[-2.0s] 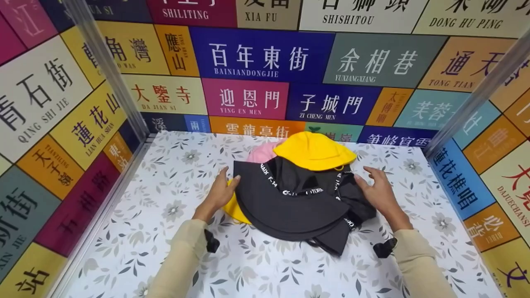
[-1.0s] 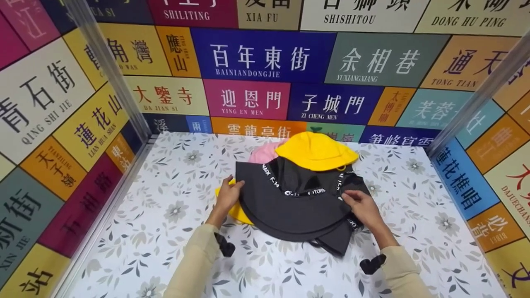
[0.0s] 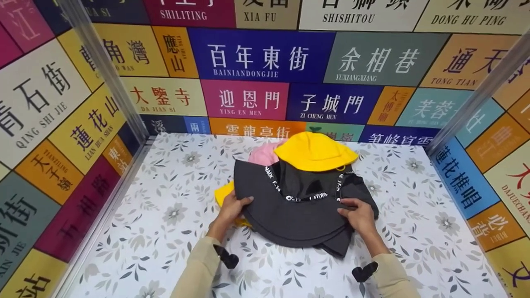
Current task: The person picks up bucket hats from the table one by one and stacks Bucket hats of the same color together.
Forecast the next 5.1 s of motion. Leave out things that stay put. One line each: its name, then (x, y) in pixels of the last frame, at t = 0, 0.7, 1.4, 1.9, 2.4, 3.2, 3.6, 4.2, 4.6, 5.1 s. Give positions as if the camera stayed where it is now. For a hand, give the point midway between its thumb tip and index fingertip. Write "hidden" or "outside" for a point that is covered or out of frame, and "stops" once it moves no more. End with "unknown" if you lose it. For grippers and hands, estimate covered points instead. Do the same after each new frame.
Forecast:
black bucket hat with white lettering: (290, 206) (288, 206) (279, 211) (268, 215) (257, 214) (246, 217) (243, 217) stops
left hand: (255, 189) (264, 202) (241, 193) (227, 179) (216, 178) (206, 183) (204, 184) stops
right hand: (345, 201) (345, 196) (334, 197) (324, 197) (314, 198) (317, 199) (325, 201) (347, 200) (360, 208) (364, 221)

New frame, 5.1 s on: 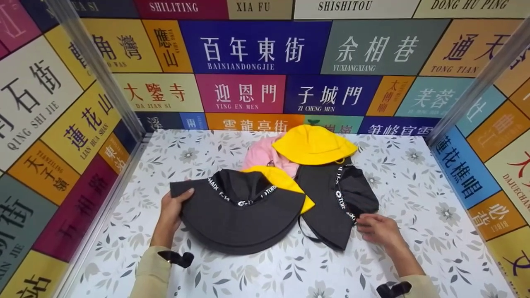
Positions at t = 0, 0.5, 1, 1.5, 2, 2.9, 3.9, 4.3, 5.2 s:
black bucket hat with white lettering: (335, 201) (335, 201) (335, 201) (334, 200) (343, 197) (363, 191) (365, 157) (354, 151) (317, 150)
left hand: (197, 180) (197, 183) (197, 186) (196, 186) (196, 186) (193, 186) (193, 188) (191, 186) (180, 182)
right hand: (364, 213) (360, 220) (351, 221) (349, 219) (376, 204) (396, 185) (401, 175) (391, 173) (363, 164)

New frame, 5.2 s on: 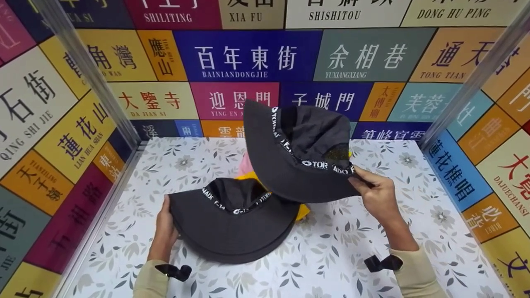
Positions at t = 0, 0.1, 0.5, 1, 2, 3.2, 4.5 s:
black bucket hat with white lettering: (234, 219) (233, 219) (232, 228) (231, 240) (231, 251) (231, 258) (234, 258)
black bucket hat with white lettering: (300, 154) (293, 154) (260, 162) (238, 176) (230, 200) (232, 212) (234, 213)
left hand: (175, 189) (174, 189) (173, 190) (176, 191) (175, 187) (188, 192) (188, 192)
right hand: (356, 169) (351, 167) (328, 168) (306, 174) (286, 191) (283, 191) (286, 201)

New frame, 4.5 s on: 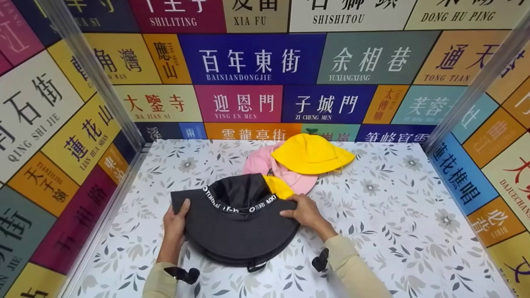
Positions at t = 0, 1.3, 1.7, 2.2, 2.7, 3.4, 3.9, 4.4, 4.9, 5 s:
black bucket hat with white lettering: (237, 261) (251, 262) (263, 262) (281, 266) hidden hidden hidden hidden hidden hidden
black bucket hat with white lettering: (237, 215) (253, 214) (267, 215) (288, 220) (301, 213) (324, 212) (337, 207) (387, 192) (397, 195) (398, 196)
left hand: (192, 194) (215, 205) (229, 208) (245, 206) (259, 198) (276, 204) (279, 202) (247, 198) (229, 190) (228, 190)
right hand: (289, 203) (306, 200) (322, 199) (330, 215) (346, 211) (374, 209) (393, 211) (429, 206) (442, 208) (443, 209)

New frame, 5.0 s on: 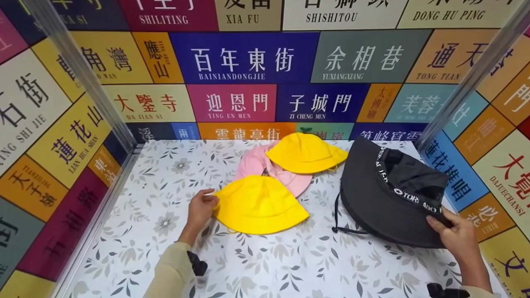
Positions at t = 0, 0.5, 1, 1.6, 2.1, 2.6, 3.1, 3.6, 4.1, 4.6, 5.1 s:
black bucket hat with white lettering: (393, 194) (397, 199) (398, 205) stops
yellow bucket hat with sprout: (259, 204) (259, 204) (260, 205) (260, 206) (261, 206) (262, 206) (266, 208) (275, 212) (280, 216) (279, 221) (280, 227)
left hand: (222, 190) (221, 192) (225, 192) (225, 196) (226, 197) (226, 201) (232, 201) (244, 204) (254, 206) (236, 198) (237, 206)
right hand: (436, 206) (440, 213) (441, 221) (437, 225) (434, 228) (433, 224) (384, 210) (345, 207) (319, 207) (317, 210) (317, 212)

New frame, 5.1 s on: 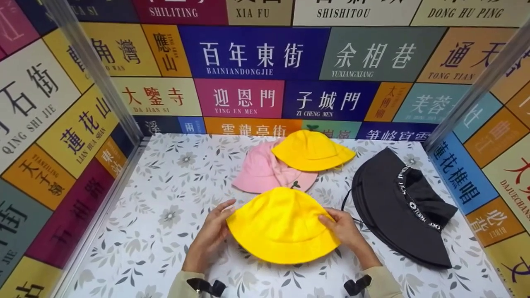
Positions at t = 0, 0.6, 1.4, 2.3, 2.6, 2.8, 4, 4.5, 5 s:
left hand: (242, 202) (254, 211) (255, 213) (252, 213) stops
right hand: (321, 210) (320, 206) (328, 203) (345, 174) (348, 167) (347, 165) (335, 163) (332, 159) (329, 159)

